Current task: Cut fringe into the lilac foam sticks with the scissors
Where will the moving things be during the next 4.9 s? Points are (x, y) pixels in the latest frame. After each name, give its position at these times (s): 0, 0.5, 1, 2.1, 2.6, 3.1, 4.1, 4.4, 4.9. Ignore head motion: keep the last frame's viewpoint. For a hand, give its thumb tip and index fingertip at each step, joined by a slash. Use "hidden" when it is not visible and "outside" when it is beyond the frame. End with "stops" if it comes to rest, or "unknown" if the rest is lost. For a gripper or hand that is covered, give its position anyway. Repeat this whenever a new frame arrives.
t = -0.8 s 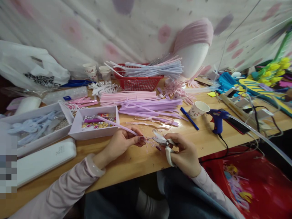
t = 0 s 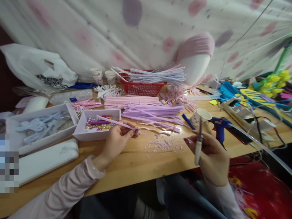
lilac foam stick: (120, 124) (119, 123) (123, 125) (124, 125) (124, 128) (126, 130) (124, 130) (124, 134) (125, 136)
white-handled scissors: (199, 141) (172, 149) (170, 151) (170, 152) (169, 154) (170, 155) (172, 151) (172, 152) (173, 154)
left hand: (140, 129)/(134, 128) (139, 129)/(132, 127) (141, 132)/(135, 131) (141, 134)/(135, 132) (144, 138)/(137, 136) (144, 139)/(138, 138) (144, 136)/(136, 135) (144, 139)/(136, 139) (144, 142)/(136, 141)
right hand: (183, 143)/(188, 134) (172, 150)/(168, 142) (172, 152)/(167, 143) (174, 153)/(167, 146) (171, 156)/(166, 147) (171, 155)/(166, 149) (176, 152)/(170, 143) (173, 153)/(168, 144) (171, 155)/(168, 147)

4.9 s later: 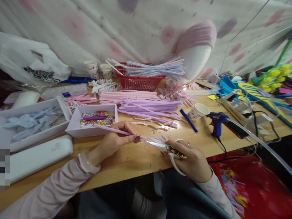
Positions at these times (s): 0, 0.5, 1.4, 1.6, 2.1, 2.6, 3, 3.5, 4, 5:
lilac foam stick: (120, 131) (121, 132) (123, 130) (123, 131) (126, 130) (125, 130) (125, 131) (125, 131) (125, 130) (125, 124)
white-handled scissors: (170, 150) (170, 151) (168, 148) (167, 148) (166, 149) (166, 149) (167, 150) (167, 150) (166, 150) (189, 130)
left hand: (140, 138)/(132, 137) (139, 138)/(132, 137) (141, 136)/(142, 139) (142, 138)/(142, 138) (142, 137)/(137, 135) (142, 138)/(136, 136) (143, 138)/(136, 137) (141, 137)/(135, 137) (140, 136)/(135, 136) (138, 129)/(136, 131)
right hand: (168, 151)/(165, 143) (166, 154)/(165, 145) (162, 151)/(162, 140) (162, 152)/(163, 140) (160, 153)/(161, 142) (161, 154)/(162, 143) (161, 154)/(163, 143) (162, 154)/(163, 144) (161, 154)/(163, 144) (184, 137)/(187, 128)

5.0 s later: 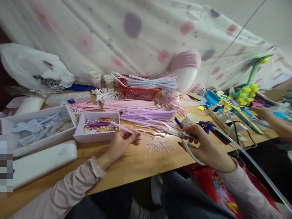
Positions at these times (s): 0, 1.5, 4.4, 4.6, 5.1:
lilac foam stick: (129, 130) (113, 138) (114, 132) (116, 134) (124, 137)
white-handled scissors: (182, 136) (120, 131) (120, 141) (123, 144) (129, 150)
blue hot glue gun: (207, 127) (207, 127) hidden (204, 121) (206, 123)
left hand: (141, 134)/(138, 136) (113, 115)/(112, 119) (117, 125)/(112, 127) (121, 127)/(116, 130) (127, 133)/(123, 139)
right hand: (178, 142)/(181, 134) (131, 180)/(129, 149) unknown

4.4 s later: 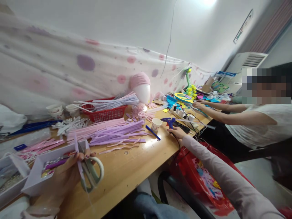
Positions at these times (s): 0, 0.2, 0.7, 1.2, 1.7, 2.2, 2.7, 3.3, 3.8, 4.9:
lilac foam stick: (79, 163) (82, 163) (91, 164) (98, 159) (97, 105) (89, 92) (36, 89) (40, 94) (60, 94) (66, 97)
white-handled scissors: (88, 169) (91, 171) (99, 175) (104, 168) (105, 117) (107, 111) (105, 110) (120, 99) (108, 112) (108, 110)
left hand: (82, 154)/(75, 159) (87, 155)/(80, 160) (93, 158)/(91, 166) (102, 149)/(101, 154) (101, 103)/(105, 104) (95, 90)/(98, 95) (39, 81)/(46, 85) (36, 84)/(44, 86) (59, 87)/(62, 90) (61, 90)/(61, 90)

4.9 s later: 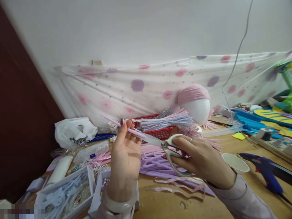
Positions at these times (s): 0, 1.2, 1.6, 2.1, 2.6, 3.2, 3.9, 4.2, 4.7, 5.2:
lilac foam stick: (127, 129) (132, 130) (131, 129) (128, 125) (129, 123) (131, 123) stops
white-handled scissors: (166, 145) (169, 145) (174, 146) (175, 145) (175, 147) (176, 147) (178, 147) (177, 147) (177, 146) (192, 145)
left hand: (124, 121)/(124, 122) (129, 127)/(129, 122) (127, 126)/(129, 121) (132, 126)/(131, 118) (136, 123)/(137, 123) (137, 125)/(136, 123) (137, 122)/(135, 123) (139, 122)/(136, 124) (137, 123)/(136, 123) (137, 121)/(134, 123)
right hand: (170, 153)/(173, 149) (173, 150)/(179, 151) (178, 152)/(181, 149) (176, 153)/(186, 153) (178, 155)/(186, 154) (178, 154)/(188, 155) (181, 154)/(191, 155) (180, 154)/(190, 156) (180, 153)/(190, 155) (191, 154)/(200, 152)

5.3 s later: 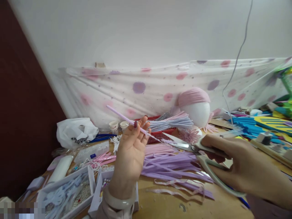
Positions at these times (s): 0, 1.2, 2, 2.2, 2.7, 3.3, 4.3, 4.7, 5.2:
white-handled scissors: (194, 149) (181, 149) (183, 148) (194, 145) (183, 150) stops
left hand: (138, 122)/(136, 125) (146, 127)/(137, 125) (143, 125)/(135, 123) (142, 124)/(136, 121) (149, 129)/(143, 125) (150, 130)/(140, 125) (152, 130)/(143, 126) stops
right hand: (197, 160)/(205, 159) (183, 158)/(192, 158) (186, 155)/(196, 157) (191, 155)/(203, 153) (183, 161)/(196, 158) (184, 162)/(198, 160) (185, 161)/(200, 162) (185, 162)/(201, 162) (186, 159)/(201, 162)

